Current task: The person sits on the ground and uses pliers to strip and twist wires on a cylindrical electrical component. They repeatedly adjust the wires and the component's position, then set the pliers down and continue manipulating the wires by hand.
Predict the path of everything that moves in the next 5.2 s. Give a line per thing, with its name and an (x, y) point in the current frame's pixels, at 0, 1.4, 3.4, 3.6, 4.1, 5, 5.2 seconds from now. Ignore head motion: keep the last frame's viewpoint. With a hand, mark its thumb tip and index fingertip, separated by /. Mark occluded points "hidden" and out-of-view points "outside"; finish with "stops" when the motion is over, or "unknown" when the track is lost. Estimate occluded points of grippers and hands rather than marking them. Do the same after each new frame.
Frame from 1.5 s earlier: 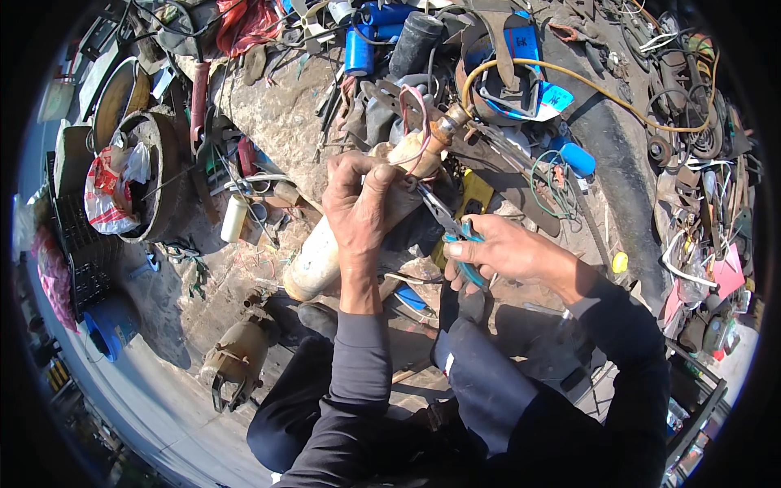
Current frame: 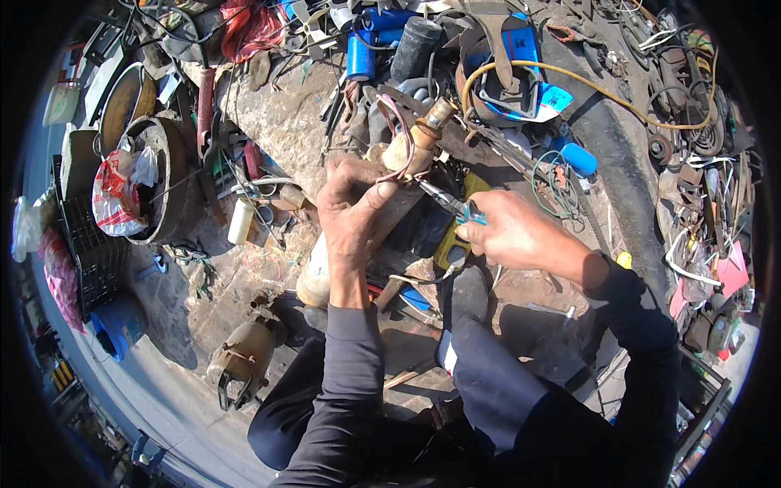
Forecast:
cream cylindrical pump with wires: (364, 215) (368, 209) (383, 214) (387, 216) (426, 223) (410, 217) (407, 217)
teal-handled needle-nose pliers: (458, 209) (471, 215) (466, 217) (462, 217) (456, 220) (473, 222) (460, 221)
left hand: (393, 187)/(383, 183) (391, 190)/(382, 183) (321, 143)/(323, 142) (338, 187)/(332, 182) (379, 213)/(387, 195) (413, 222)/(419, 219) (422, 238)/(418, 230)
right hand: (462, 230)/(480, 229) (474, 233)/(482, 247) (443, 231)/(460, 234) (443, 237)/(457, 232) (436, 237)/(447, 242) (456, 240)/(457, 210) (445, 236)/(439, 232)

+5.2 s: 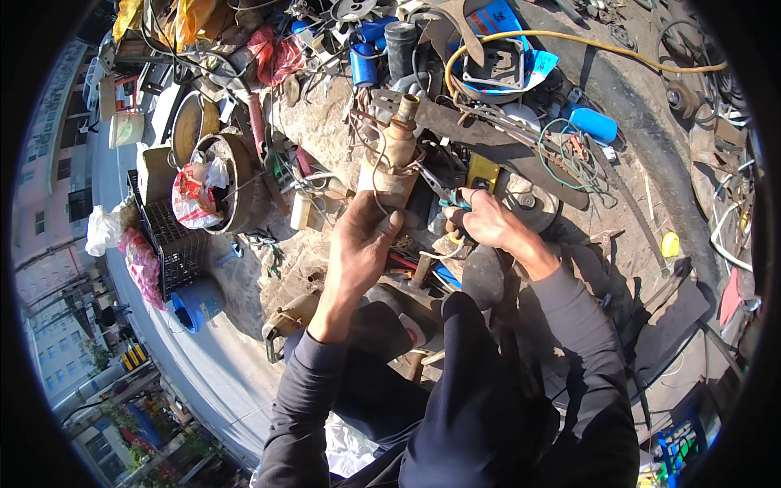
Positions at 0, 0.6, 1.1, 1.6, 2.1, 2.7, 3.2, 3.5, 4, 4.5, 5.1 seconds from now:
cream cylindrical pump with wires: (386, 195) (375, 191) (361, 189) (376, 190) (381, 189) (362, 212) (380, 203) (382, 206) (368, 213) (360, 209) (369, 205)
teal-handled needle-nose pliers: (447, 196) (522, 253) hidden hidden hidden hidden (521, 270) stops
left hand: (398, 212)/(400, 205) (415, 212)/(410, 205) (415, 205)/(412, 192) (363, 143)/(362, 135) (359, 146)/(360, 141) (367, 157)/(365, 135) (377, 156)/(372, 111) (386, 142)/(384, 113) (357, 167)/(353, 160) (334, 145)/(330, 146) (384, 126)/(380, 119)
right hand: (453, 213)/(451, 210) (526, 267)/(536, 249) (396, 180)/(394, 137) (392, 140)/(388, 122) (394, 146)/(389, 136) (383, 133)/(374, 131) (385, 124)/(391, 116) (394, 123)/(400, 116) (398, 126)/(409, 124) (388, 142)/(398, 139) (378, 173)/(375, 158)

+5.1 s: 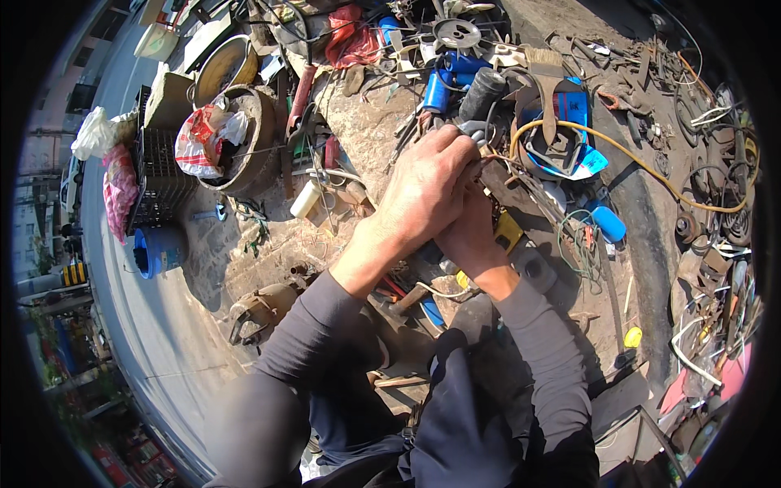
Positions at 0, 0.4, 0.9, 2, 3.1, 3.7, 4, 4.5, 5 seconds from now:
cream cylindrical pump with wires: (415, 229) (429, 225) (427, 219) (409, 223) (402, 223) (407, 225) (417, 225) (412, 216) (411, 216)
left hand: (469, 167)/(468, 159) (466, 205)/(470, 185) (437, 165)/(444, 161) (407, 156)/(417, 159) (377, 167)/(385, 168) (390, 110)/(397, 109) (477, 110)/(479, 114) (464, 94)/(462, 114) (455, 87)/(459, 127)
right hand: (427, 201)/(430, 186) (487, 203)/(493, 177) (471, 197)/(481, 192) (439, 169)/(439, 164) (438, 145)/(456, 146) (415, 182)/(427, 176) (408, 204)/(412, 184) (477, 207)/(484, 195) (462, 153)/(460, 147)

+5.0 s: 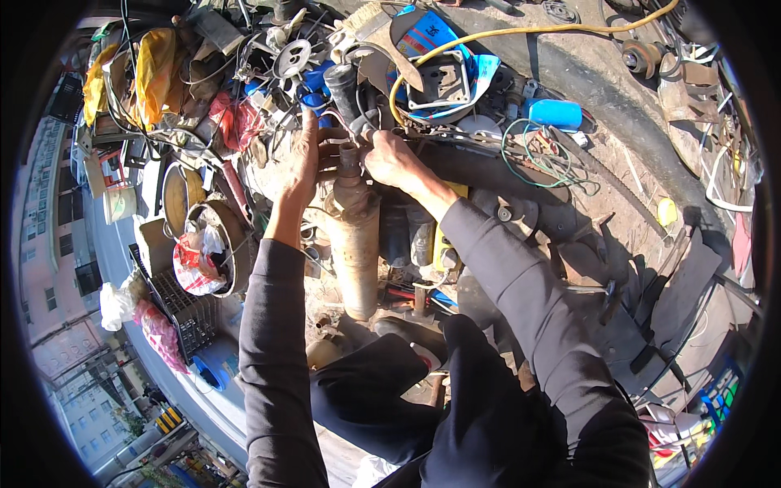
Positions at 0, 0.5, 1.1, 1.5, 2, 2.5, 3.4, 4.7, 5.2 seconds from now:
cream cylindrical pump with wires: (355, 239) (357, 238) (300, 308) (280, 364) (284, 383) (291, 382) (297, 377) stops
left hand: (308, 111)/(345, 135) (365, 173)/(361, 154) (276, 277)/(275, 264) (250, 342)/(250, 332) (243, 365)/(251, 348) (241, 364)/(246, 351) (280, 373)/(268, 373) (279, 374)/(264, 375) (283, 369)/(268, 362)
right hand: (364, 155)/(364, 149) (365, 157)/(356, 151) (324, 296)/(313, 279) (302, 348)/(283, 345) (289, 361)/(279, 366) (284, 351)/(261, 350) (279, 350)/(265, 343) (280, 357)/(279, 342) (280, 359)/(266, 344)

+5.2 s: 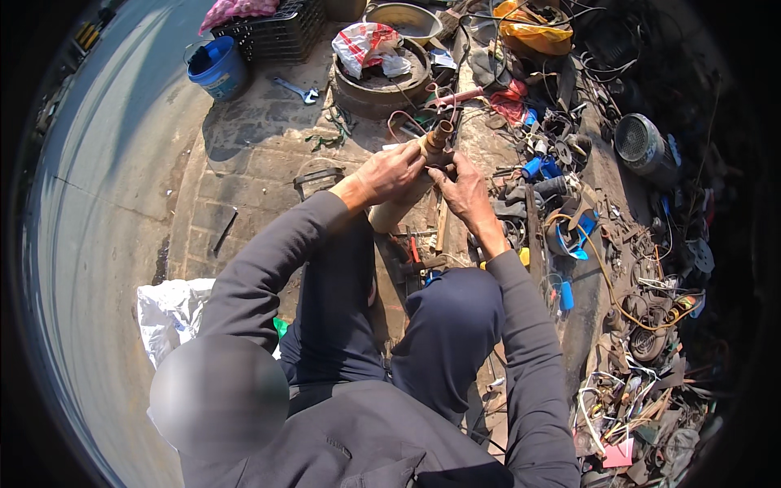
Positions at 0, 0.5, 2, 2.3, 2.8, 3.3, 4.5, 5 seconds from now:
cream cylindrical pump with wires: (405, 192) (406, 192) (405, 179) (409, 176) (411, 176) (421, 171) (413, 176) (401, 174)
left hand: (412, 173)/(421, 158) (407, 177)/(421, 163) (430, 167)/(430, 169) (428, 169)/(428, 168) (424, 163)/(425, 165) (422, 166)/(424, 169) (417, 159)/(419, 162) (397, 147)/(398, 148)
right hand: (434, 172)/(445, 159) (438, 177)/(446, 163) (441, 175)/(442, 163) (445, 172)/(447, 159) (457, 164)/(452, 170) (451, 177)/(446, 174) (444, 185)/(440, 187) (435, 196)/(429, 201)

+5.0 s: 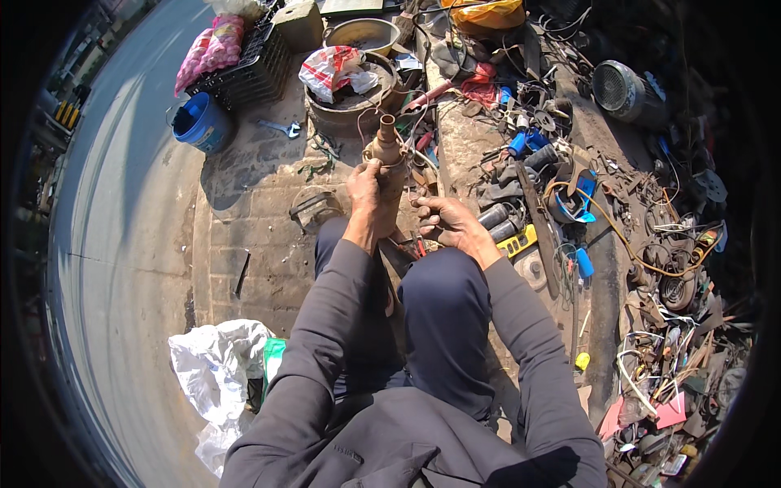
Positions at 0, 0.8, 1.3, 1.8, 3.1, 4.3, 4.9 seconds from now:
teal-handled needle-nose pliers: hidden hidden hidden hidden (505, 304) hidden (473, 230)
left hand: (375, 159)/(377, 159) (375, 156)/(377, 159) (378, 158)/(363, 139) (395, 138)/(385, 131) (391, 131)/(373, 131) (405, 164)/(376, 133) (409, 154)/(381, 132)
right hand: (420, 196)/(415, 202) (408, 185)/(411, 196) (410, 191)/(410, 200) (412, 193)/(413, 202) (535, 329)/(535, 334) (538, 285)/(541, 289) (470, 246)/(482, 243)

